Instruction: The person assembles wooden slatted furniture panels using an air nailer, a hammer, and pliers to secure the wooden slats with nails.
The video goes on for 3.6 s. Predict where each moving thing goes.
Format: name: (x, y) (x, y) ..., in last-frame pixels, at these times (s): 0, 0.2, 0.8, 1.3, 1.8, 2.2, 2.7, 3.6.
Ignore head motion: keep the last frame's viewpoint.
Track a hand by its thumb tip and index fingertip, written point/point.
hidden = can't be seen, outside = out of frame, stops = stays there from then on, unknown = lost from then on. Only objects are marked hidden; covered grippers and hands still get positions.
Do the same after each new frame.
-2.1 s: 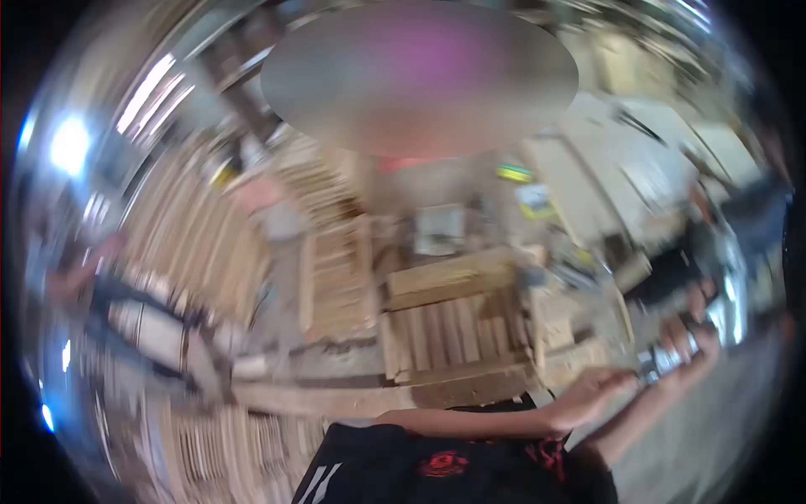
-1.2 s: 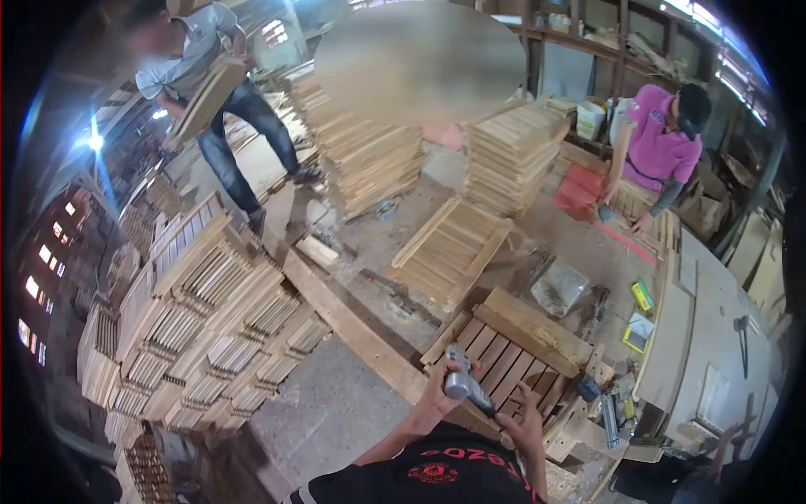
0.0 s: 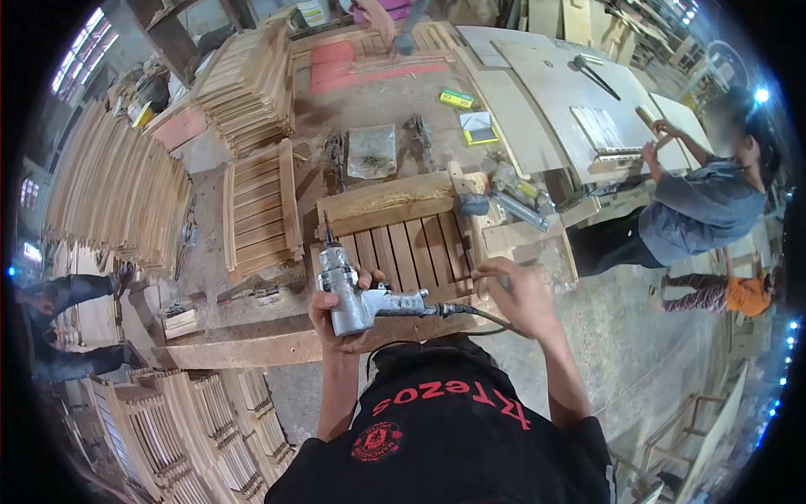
silver pneumatic screwdriver: (355, 300) (351, 301) (344, 313) (329, 328) (321, 336) (308, 323) (325, 339) (334, 321)
air hose with coupler: (485, 316) (458, 309) (452, 367) (444, 355) (457, 364) (458, 356) (454, 390) (441, 380)
left hand: (331, 296)/(357, 268) (325, 299)/(351, 266) (318, 299)/(349, 283) (302, 320)/(340, 297) (318, 326)/(310, 302) (304, 292)/(306, 295) (316, 304)/(332, 308) (327, 286)/(344, 299)
right hand: (494, 285)/(484, 270) (455, 314)/(447, 301) (422, 364)/(421, 342) (421, 366)/(413, 345) (449, 367)/(437, 337) (480, 378)/(473, 366) (438, 397)/(438, 362) (426, 379)/(429, 374)

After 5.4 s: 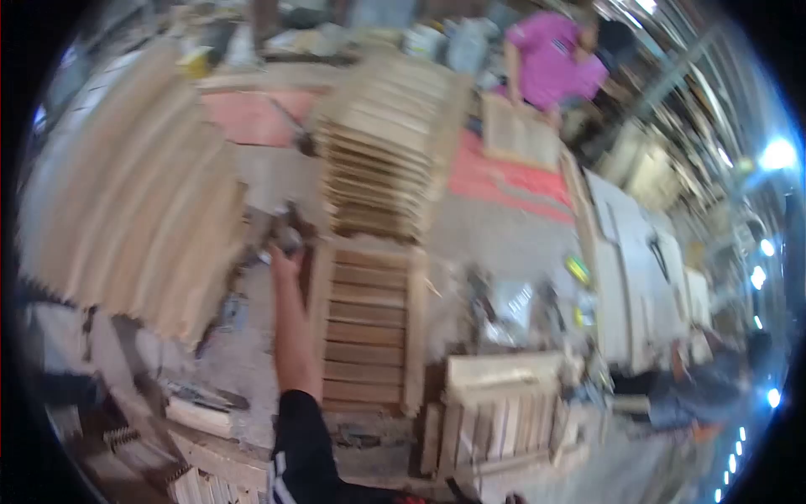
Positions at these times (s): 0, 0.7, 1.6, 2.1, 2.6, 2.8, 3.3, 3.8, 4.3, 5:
silver pneumatic screwdriver: (288, 236) (286, 218) stops
air hose with coupler: hidden (546, 502) (619, 402) (627, 405) (631, 403) (632, 403) (633, 426) (634, 420) (599, 446) (590, 448)
air nailer with yellow grip: (596, 387) (596, 387) (592, 400) (592, 400) (590, 401) (592, 401) (604, 437) (603, 436) (593, 413) (589, 410)
left hand: (268, 234)/(283, 232) (509, 441)/(506, 442) (604, 389)/(612, 382) (606, 391)/(614, 387) (606, 390)/(615, 385) (608, 391)/(617, 388) (615, 424)/(622, 415) (614, 424)/(619, 416) (605, 425)/(605, 421) (435, 455)/(417, 451)
right hand: (508, 495)/(507, 495) (573, 485)/(573, 480) (618, 402)/(618, 403) (627, 405)/(626, 405) (632, 402)/(631, 401) (631, 399)/(630, 400) (633, 422)/(637, 423) (628, 421)/(631, 424) (597, 434)/(594, 435) (576, 446)/(579, 439)

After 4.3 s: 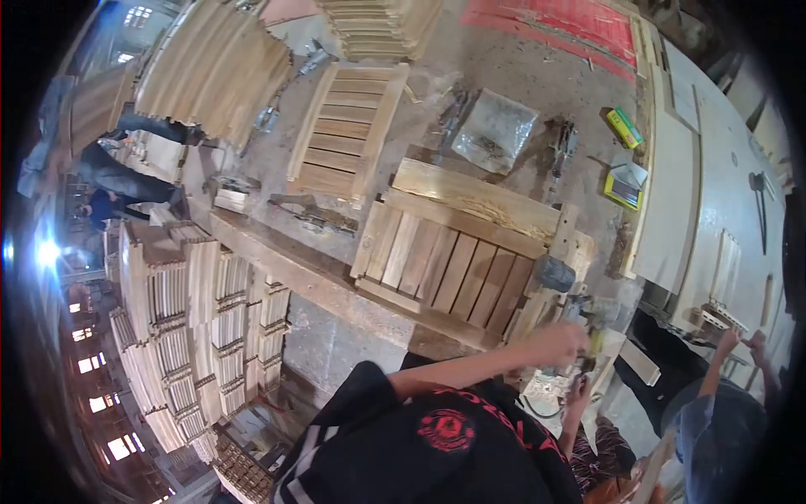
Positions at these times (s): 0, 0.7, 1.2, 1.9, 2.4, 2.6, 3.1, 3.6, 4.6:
left hand: (565, 348)/(570, 343) (367, 264)/(357, 255) (360, 261)/(355, 257) (360, 262)/(356, 258) (258, 185)/(271, 190) (272, 203)/(278, 216) (335, 238)/(326, 238) (290, 201)/(278, 213) (315, 224)/(307, 231)
right hand: (579, 376)/(577, 377) (512, 349)/(524, 343) (393, 310)/(402, 303) (416, 300)/(427, 294) (421, 302)/(431, 303) (422, 302)/(432, 302) (425, 301)/(434, 301) (327, 263)/(345, 239) (359, 281)/(372, 263)

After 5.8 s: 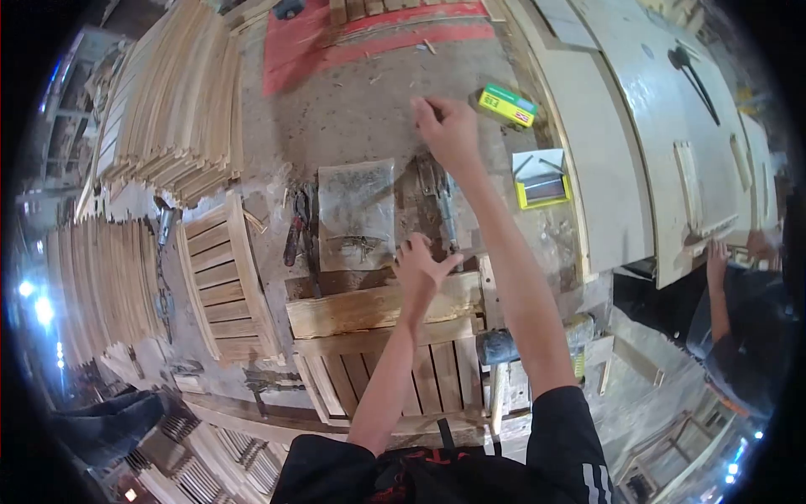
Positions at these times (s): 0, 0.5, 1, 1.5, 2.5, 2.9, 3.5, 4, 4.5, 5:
metal toggle clamp with dark lever: (440, 186) (437, 184) (440, 182) (435, 177) (436, 177) (436, 176) (443, 171) (446, 167) (438, 170) (441, 175)
left hand: (451, 259)/(424, 244) (405, 290)/(398, 287) (404, 289)/(398, 288) (366, 268)/(355, 264) (376, 281)/(373, 278) (401, 202)/(402, 203) (422, 159)/(422, 156) (438, 160)/(437, 151) (443, 173)/(428, 157) (415, 180)/(410, 170)
right hand: (416, 103)/(421, 116) (418, 208)/(432, 224) (425, 196)/(434, 215) (407, 75)/(417, 83) (422, 87)/(433, 102) (426, 91)/(434, 108) stops

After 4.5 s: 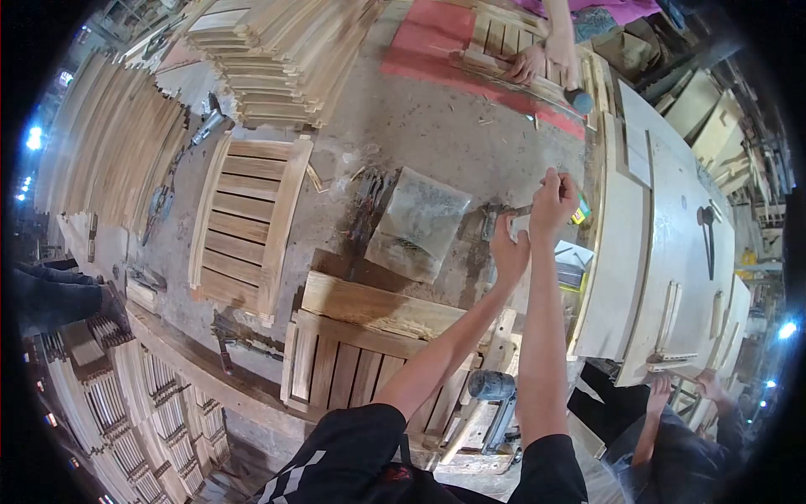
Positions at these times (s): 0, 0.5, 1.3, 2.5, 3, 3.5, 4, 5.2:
left hand: (519, 232)/(513, 213) (486, 224)/(486, 213) (511, 211)/(510, 210) (516, 220)/(518, 209) (518, 205)/(519, 195) (533, 213)/(540, 198) (554, 194)/(553, 203) (554, 196)/(552, 205)
right hand: (552, 171)/(545, 186) (551, 171)/(545, 184) (551, 173)/(546, 187) (551, 172)/(546, 186) (551, 174)/(545, 187) (572, 194)/(569, 198) (559, 211)/(570, 215) (532, 222)/(531, 216)

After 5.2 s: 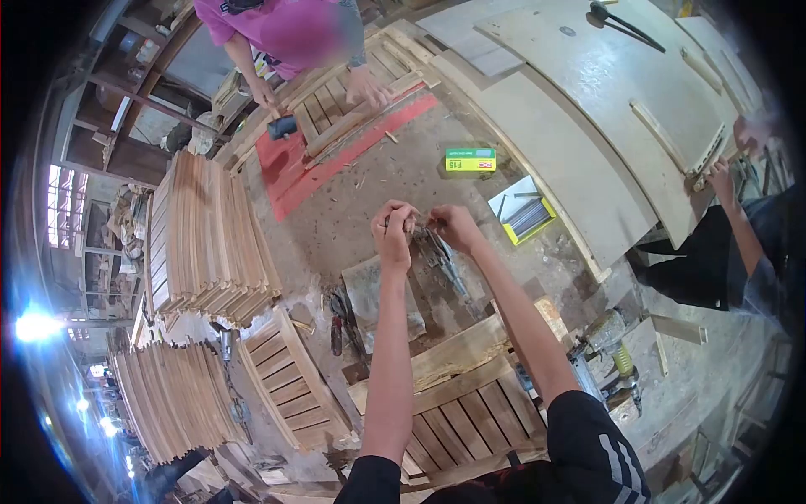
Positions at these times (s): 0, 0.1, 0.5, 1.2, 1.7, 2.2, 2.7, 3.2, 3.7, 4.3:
clear plastic bag of screws: (371, 300) (371, 300) (371, 300) (371, 300) (371, 300) (385, 311) (373, 354) (282, 480) (188, 345) (186, 359)
left hand: (404, 207)/(412, 212) (404, 208)/(412, 213) (404, 208)/(411, 214) (405, 209)/(412, 215) (383, 261)/(371, 242) (375, 341)/(389, 344) (354, 354)/(367, 355) (266, 454)/(280, 454) (175, 357)/(176, 351) (296, 451)/(297, 448)
right hand: (438, 224)/(434, 221) (437, 225)/(432, 221) (420, 236)/(421, 220) (414, 250)/(424, 223) (412, 329)/(424, 313) (404, 310)/(408, 318) (419, 340)/(422, 352) (346, 474)/(353, 479) (348, 426)/(357, 422) (374, 261)/(377, 242)

